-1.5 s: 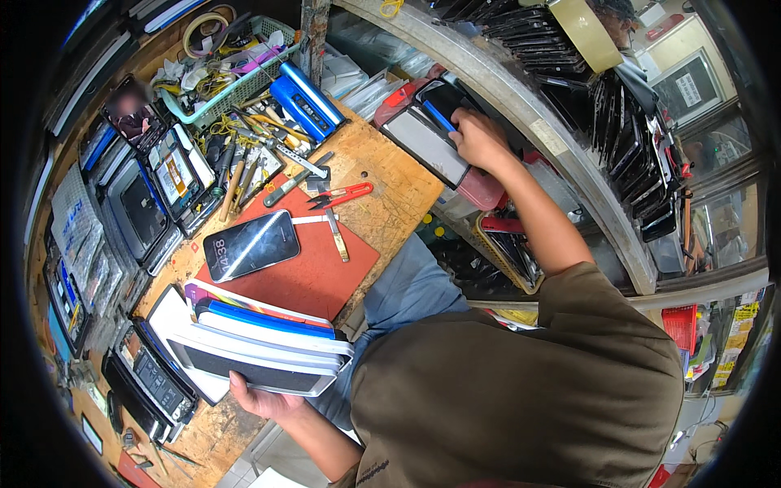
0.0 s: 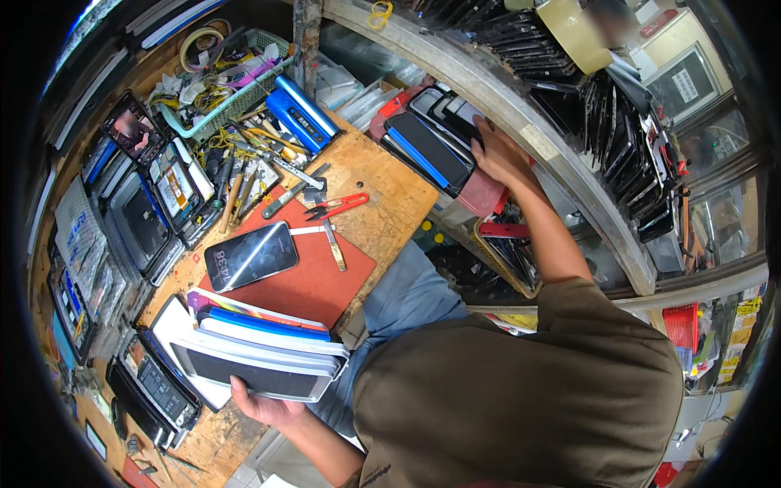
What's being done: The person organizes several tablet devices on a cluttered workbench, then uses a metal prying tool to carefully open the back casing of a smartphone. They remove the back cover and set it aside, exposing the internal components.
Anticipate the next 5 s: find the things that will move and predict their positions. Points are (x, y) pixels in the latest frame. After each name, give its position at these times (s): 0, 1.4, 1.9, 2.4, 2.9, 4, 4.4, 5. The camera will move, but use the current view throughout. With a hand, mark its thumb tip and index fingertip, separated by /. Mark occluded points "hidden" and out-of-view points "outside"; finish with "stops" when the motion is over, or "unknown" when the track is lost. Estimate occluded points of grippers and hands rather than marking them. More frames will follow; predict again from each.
black tablet with blue edge: (427, 149) (358, 197) stops
silver-backed tablet: hidden hidden hidden hidden hidden (439, 114) (427, 123) (366, 168)
bunch of black tablet screens: (451, 113) (468, 126) (446, 111) (449, 115) (446, 112) (439, 107) (460, 112) (460, 112)
right hand: (472, 146)/(475, 115) (386, 222)/(393, 211) (468, 150)/(470, 134) (470, 154)/(473, 108) (478, 139)/(464, 112) (471, 142)/(472, 134) (458, 139)/(463, 138) (417, 200)/(429, 192)

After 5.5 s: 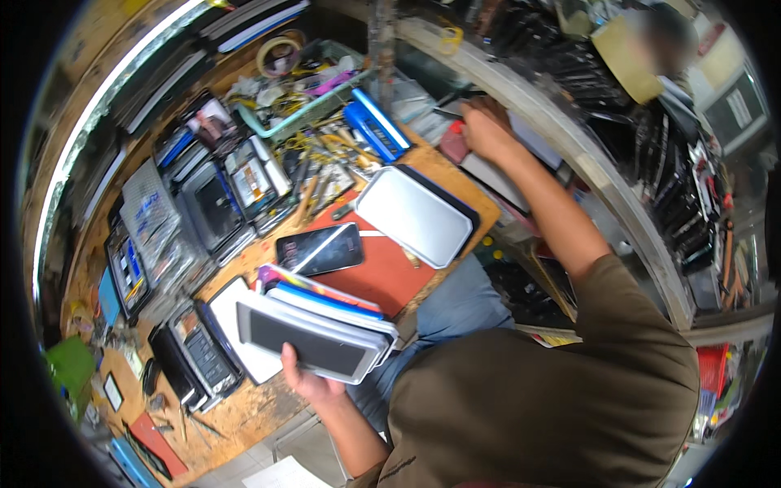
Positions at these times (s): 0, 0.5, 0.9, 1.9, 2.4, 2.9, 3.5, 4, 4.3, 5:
white-framed tablet with gray screen: (304, 340) (299, 347) (297, 345) (298, 345) (300, 349) (300, 345) (301, 346) (304, 345) (314, 339) (317, 330)
black-framed gray display panel: (494, 181) (494, 181) (494, 181) (487, 161) (504, 138) hidden hidden hidden hidden hidden
bunch of black tablet screens: (527, 138) (516, 137) (514, 138) (515, 139) (507, 131) (504, 121) (505, 127) (490, 125) (488, 122) (501, 125)
left hand: (279, 350)/(287, 313) (277, 352)/(289, 314) (275, 352)/(287, 316) (275, 351)/(286, 316) (276, 354)/(288, 318) (276, 351)/(287, 315) (277, 350)/(289, 314) (280, 350)/(289, 314) (290, 349)/(294, 314) (298, 339)/(303, 309)
right hand: (467, 129)/(467, 121) (546, 144)/(554, 130) (529, 177)/(537, 132) (495, 193)/(499, 185) (529, 164)/(531, 125) (527, 162)/(530, 125) (517, 145)/(535, 113) (494, 141)/(516, 109) (491, 151)/(507, 110) (500, 151)/(521, 119)

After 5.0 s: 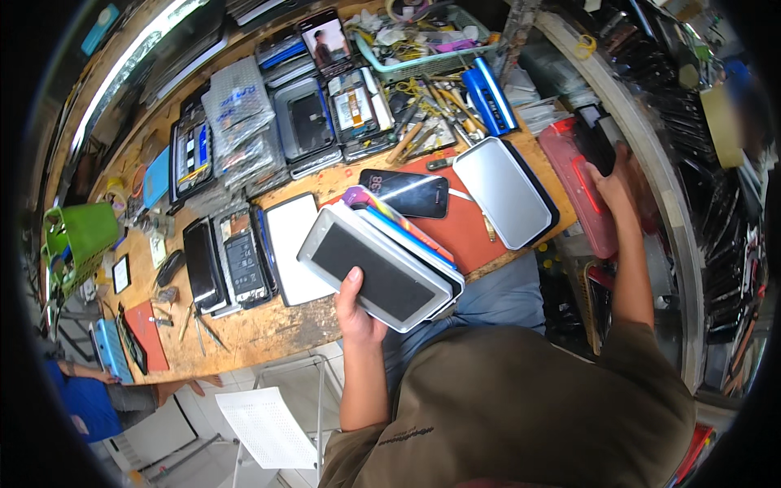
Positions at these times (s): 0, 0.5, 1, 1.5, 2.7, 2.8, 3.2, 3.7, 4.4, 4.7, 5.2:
stack of tablets and covers: (390, 254) (379, 244) (385, 248) (380, 260) (377, 268) (387, 262) (376, 266) (372, 267) (384, 263) (389, 270) (388, 276)
black tablet with blue edge: (536, 183) (536, 183) (536, 183) (536, 183) (536, 183) (536, 183) (536, 183) (536, 183) (490, 210) (399, 270) hidden
silver-backed tablet: (502, 193) (502, 193) (502, 193) (502, 193) (502, 193) (502, 193) (502, 193) (502, 193) (509, 174) (417, 230) (380, 311)
white-framed tablet with gray screen: (372, 270) (375, 260) (380, 263) (413, 204) (427, 209) (466, 182) (581, 161) (567, 165) (578, 172) stops
white-edged tablet with black screen: hidden hidden hidden (381, 267) (396, 223) (432, 193) (561, 159) hidden hidden hidden hidden
bunch of black tablet screens: (598, 140) (610, 157) stops
left hand: (351, 272)/(364, 246) (366, 262)/(361, 240) (323, 288)/(349, 244) (369, 264)/(352, 243) (370, 260)/(347, 247) (368, 261)/(348, 247) (351, 267)/(350, 248) (346, 268)/(350, 248) (356, 263)/(352, 243) (355, 257)/(355, 232) (375, 325)/(368, 262)
right hand: (588, 165)/(614, 143) (415, 315)/(415, 244) (411, 330)/(406, 245) (449, 284)/(448, 194) (456, 291)/(437, 204) (492, 267)/(476, 180) (578, 201)/(596, 166) (565, 204)/(585, 181) (511, 225)/(538, 160) (439, 293)/(454, 192) (437, 331)/(429, 260)

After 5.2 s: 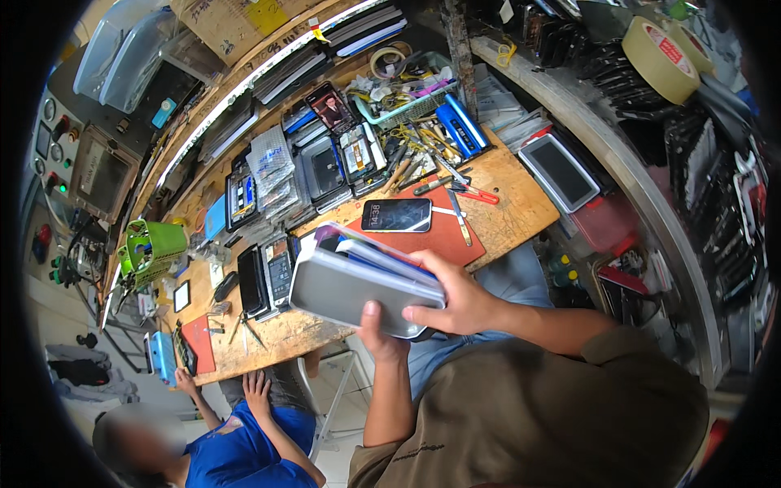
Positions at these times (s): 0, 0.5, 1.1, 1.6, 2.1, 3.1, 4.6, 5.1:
stack of tablets and covers: (372, 272) (664, 307) outside (565, 476) hidden hidden hidden hidden
silver-backed tablet: (364, 296) (686, 319) outside (568, 481) hidden hidden hidden hidden
smartphone with clock display: (397, 216) (397, 216) hidden hidden hidden (397, 215) (400, 246) (399, 248)
left hand: (362, 308)/(367, 268) (495, 249)/(504, 215) (454, 209)/(470, 173) (441, 184)/(448, 150) (451, 195)/(458, 164) (330, 316)/(339, 328) (363, 281)/(359, 279) (362, 276)/(359, 273)
right hand: (408, 313)/(404, 259) (676, 403)/(724, 336) outside (561, 478)/(556, 475) (584, 471)/(589, 469) (422, 248)/(417, 225) (425, 265)/(416, 231) (426, 265)/(418, 236)

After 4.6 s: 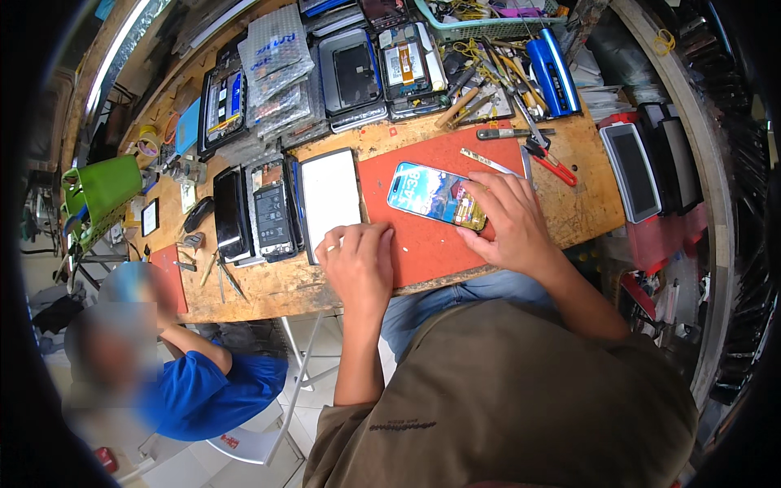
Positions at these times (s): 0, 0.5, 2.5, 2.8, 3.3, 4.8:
smartphone with clock display: (438, 196) (438, 199) (436, 274) (436, 279) (442, 276) (445, 267)
left hand: (383, 234)/(379, 232) (382, 226)/(379, 223) (465, 259)/(420, 254) (471, 264)/(412, 254) (468, 260)/(419, 249) (475, 271)/(433, 270)
right hand: (468, 231)/(469, 187) (469, 232)/(470, 194) (430, 280)/(432, 262) (427, 280)/(425, 266) (429, 277)/(425, 266) (445, 296)/(438, 290)

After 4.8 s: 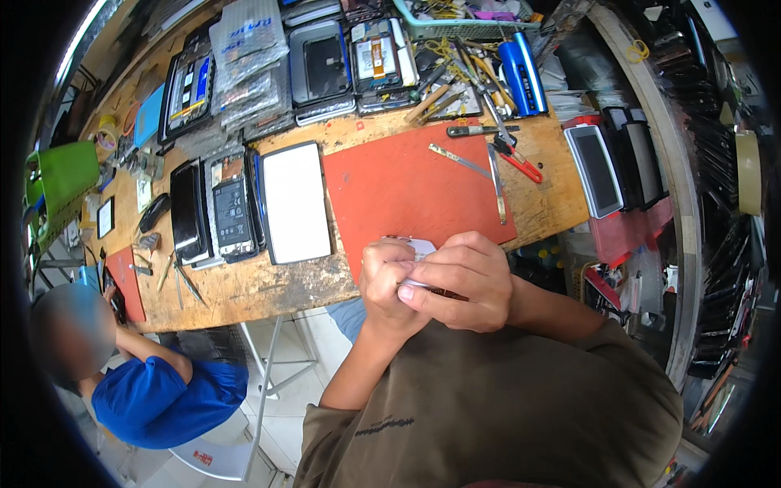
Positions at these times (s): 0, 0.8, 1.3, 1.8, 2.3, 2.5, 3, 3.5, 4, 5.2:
smartphone with clock display: (419, 262) (440, 224) (429, 206) (423, 200) (442, 193) (447, 197) (167, 300) (145, 315) (139, 276) (146, 288)
left hand: (447, 266)/(407, 265) (449, 235)/(440, 186) (426, 230)/(426, 171) (435, 222)/(427, 164) (469, 217)/(459, 168) (474, 214)/(455, 163) (148, 296)/(152, 292) (125, 311)/(134, 311) (126, 261)/(125, 277) (120, 286)/(129, 276)
right hand: (420, 292)/(416, 285) (455, 224)/(473, 213) (460, 215)/(467, 201) (533, 279)/(540, 268) (553, 320)/(567, 297) (513, 274)/(542, 242) (495, 246)/(529, 219) (507, 243)/(535, 218) stops

